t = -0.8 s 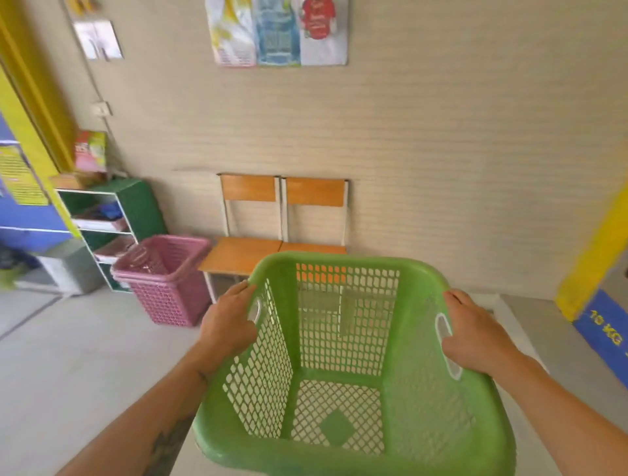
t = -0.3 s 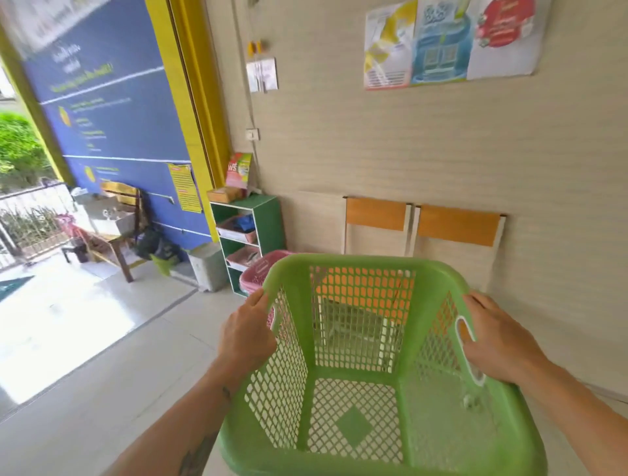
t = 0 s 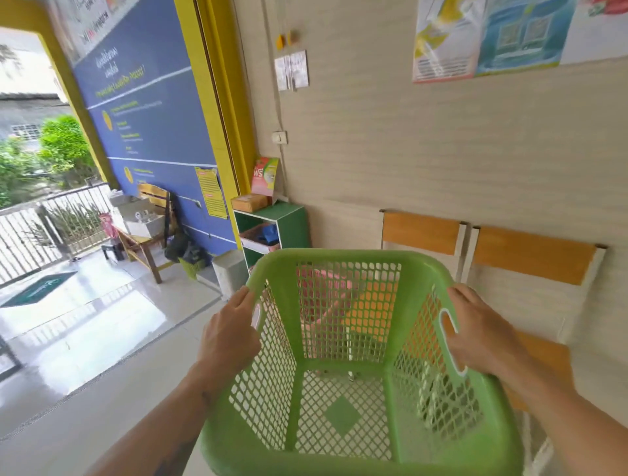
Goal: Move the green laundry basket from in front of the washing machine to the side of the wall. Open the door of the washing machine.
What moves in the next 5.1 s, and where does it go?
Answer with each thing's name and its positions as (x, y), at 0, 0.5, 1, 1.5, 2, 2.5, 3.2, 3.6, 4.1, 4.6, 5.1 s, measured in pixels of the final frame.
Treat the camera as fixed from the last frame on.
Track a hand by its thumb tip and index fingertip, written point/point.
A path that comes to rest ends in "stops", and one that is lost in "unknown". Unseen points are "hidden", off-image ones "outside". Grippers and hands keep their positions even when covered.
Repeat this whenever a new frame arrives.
green plastic laundry basket: (353, 368) (294, 267) (298, 230) (300, 230) (298, 260) (300, 269) (275, 247) (275, 247) hidden hidden hidden
left hand: (244, 332)/(260, 293) (228, 241)/(236, 229) (259, 212)/(267, 198) (277, 221)/(285, 210) (274, 259)/(286, 250) (281, 270)/(289, 267) (309, 248)/(322, 249) (346, 269)/(366, 269) (528, 329)/(572, 336) outside unknown
right hand: (454, 328)/(449, 282) (353, 243)/(357, 220) (351, 231)/(359, 211) (342, 244)/(351, 226) (327, 280)/(341, 263) (328, 287)/(339, 281) (317, 270)/(334, 269) (338, 305)/(370, 309) (550, 424)/outside unknown

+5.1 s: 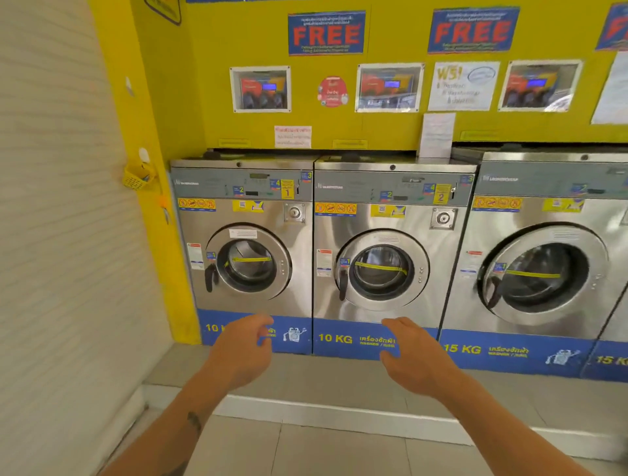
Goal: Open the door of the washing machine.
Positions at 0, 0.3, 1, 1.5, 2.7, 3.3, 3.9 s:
round steel washing machine door: (381, 270) (381, 270) (381, 270) (381, 270) (422, 296) (447, 299) (455, 293)
left hand: (271, 334)/(276, 317) (324, 281)/(328, 275) (361, 246)/(358, 231) (358, 259)/(357, 237) (422, 256)/(440, 249) (458, 258)/(474, 251) (446, 256)/(445, 255)
right hand: (384, 345)/(383, 318) (401, 297)/(403, 281) (385, 245)/(381, 230) (379, 253)/(375, 231) (427, 276)/(431, 264) (459, 296)/(486, 266) (477, 275)/(485, 255)

